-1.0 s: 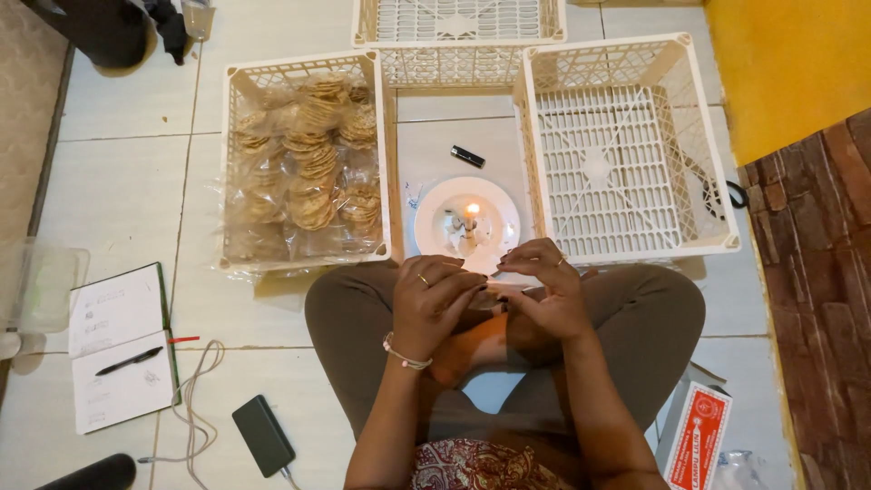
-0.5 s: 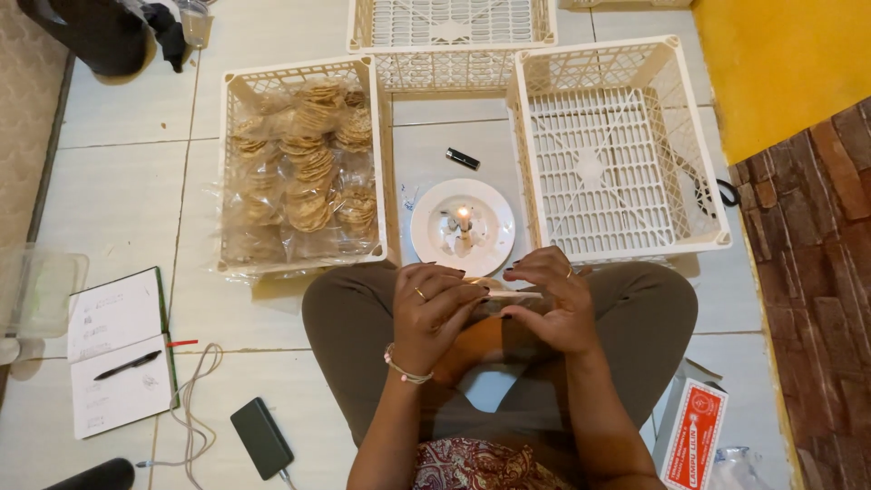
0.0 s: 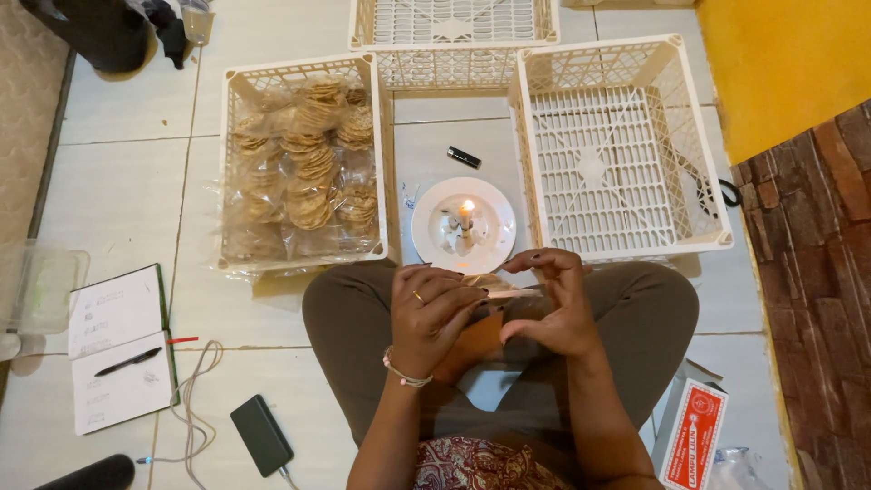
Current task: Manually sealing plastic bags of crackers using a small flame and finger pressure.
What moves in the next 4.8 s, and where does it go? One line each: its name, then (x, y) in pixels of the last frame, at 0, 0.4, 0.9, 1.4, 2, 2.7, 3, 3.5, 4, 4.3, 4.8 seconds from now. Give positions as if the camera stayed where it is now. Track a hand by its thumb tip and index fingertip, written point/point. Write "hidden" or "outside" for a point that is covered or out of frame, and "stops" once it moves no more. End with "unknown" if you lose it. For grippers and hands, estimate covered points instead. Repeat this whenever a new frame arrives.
small clear plastic bag of crackers: (493, 290) (490, 292) (489, 295) (488, 296) (479, 297) (450, 298) (454, 292) (457, 289) (478, 294) (477, 269) (460, 252)
left hand: (481, 296)/(481, 293) (485, 301)/(484, 297) (483, 301)/(484, 298) (488, 300)/(487, 299) (472, 300)/(473, 299) (446, 296)/(440, 295) (448, 295)/(445, 292) (455, 296)/(452, 293) (464, 282)/(464, 274) (458, 257)/(460, 251) (440, 232)/(444, 232)
right hand: (493, 340)/(530, 270) (491, 336)/(517, 271) (486, 334)/(504, 276) (485, 316)/(503, 300) (465, 318)/(478, 288) (456, 291)/(458, 289) (460, 290)/(464, 287) (461, 299)/(467, 289) (491, 273)/(492, 276) (493, 257)/(492, 258) (482, 239)/(478, 238)

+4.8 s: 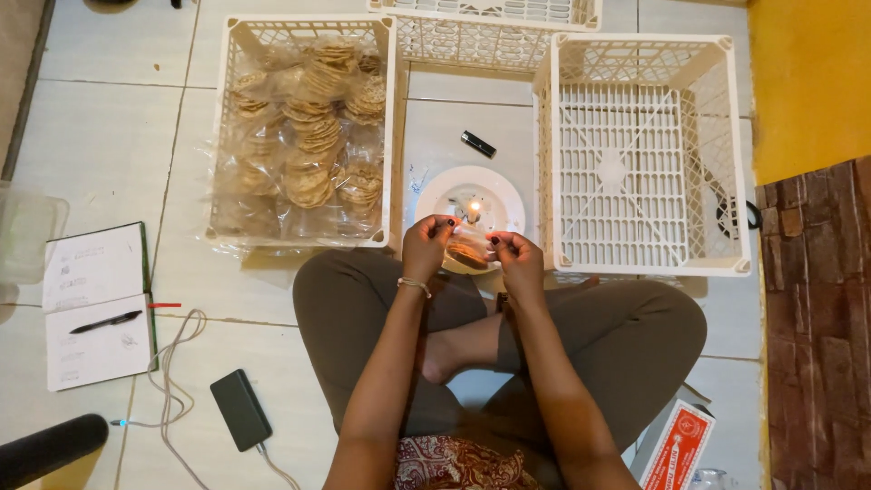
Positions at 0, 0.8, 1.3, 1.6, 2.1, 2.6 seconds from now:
small clear plastic bag of crackers: (470, 249) (487, 245) (488, 248) (489, 244) stops
left hand: (450, 225)/(455, 224) (463, 222)/(466, 224) (466, 225)/(448, 221) (470, 222)/(448, 218) stops
right hand: (495, 238)/(490, 236) (517, 236)/(520, 232) (521, 242)/(527, 240) (522, 240)/(528, 237) stops

